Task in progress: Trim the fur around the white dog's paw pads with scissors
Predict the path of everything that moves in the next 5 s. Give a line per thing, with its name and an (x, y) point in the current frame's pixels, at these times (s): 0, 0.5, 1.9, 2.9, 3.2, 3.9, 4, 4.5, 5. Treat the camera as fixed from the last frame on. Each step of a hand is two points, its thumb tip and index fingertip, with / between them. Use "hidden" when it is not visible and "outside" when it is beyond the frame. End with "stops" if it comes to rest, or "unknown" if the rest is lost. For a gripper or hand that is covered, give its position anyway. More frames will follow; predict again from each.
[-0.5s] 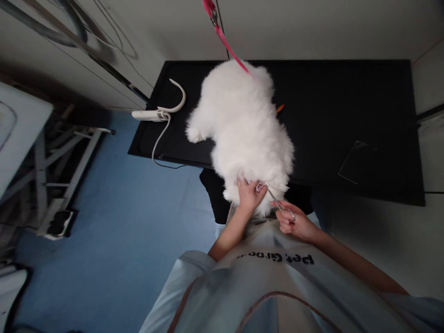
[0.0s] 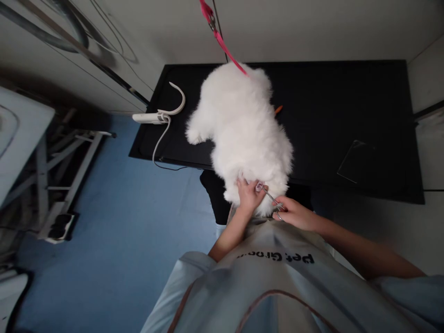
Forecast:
metal grooming scissors: (275, 201) (278, 197) (280, 201) (267, 179) (267, 179) (278, 198) (277, 203) (273, 201) (252, 183)
right hand: (273, 217)/(272, 209) (278, 213)/(277, 206) (279, 219)/(275, 207) (262, 183)/(262, 184) (261, 185)/(262, 186) (282, 217)/(273, 193) (279, 221)/(269, 199) (274, 209)/(264, 194) (253, 202)/(247, 190)

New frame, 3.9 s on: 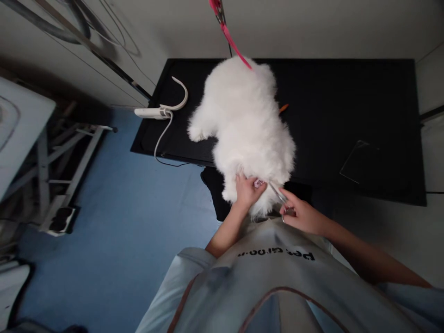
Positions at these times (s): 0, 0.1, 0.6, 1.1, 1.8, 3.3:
metal grooming scissors: (280, 196) (278, 202) (275, 199) (254, 181) (274, 197) (257, 152)
left hand: (265, 184)/(257, 185) (265, 184)/(257, 185) (263, 186)/(256, 187) (259, 186)/(256, 180) (262, 186)/(256, 173) (246, 167)/(247, 135)
right hand: (283, 216)/(275, 192) (280, 219)/(271, 197) (276, 208)/(266, 192) (255, 200)/(250, 188) (273, 212)/(270, 191) (245, 159)/(250, 152)

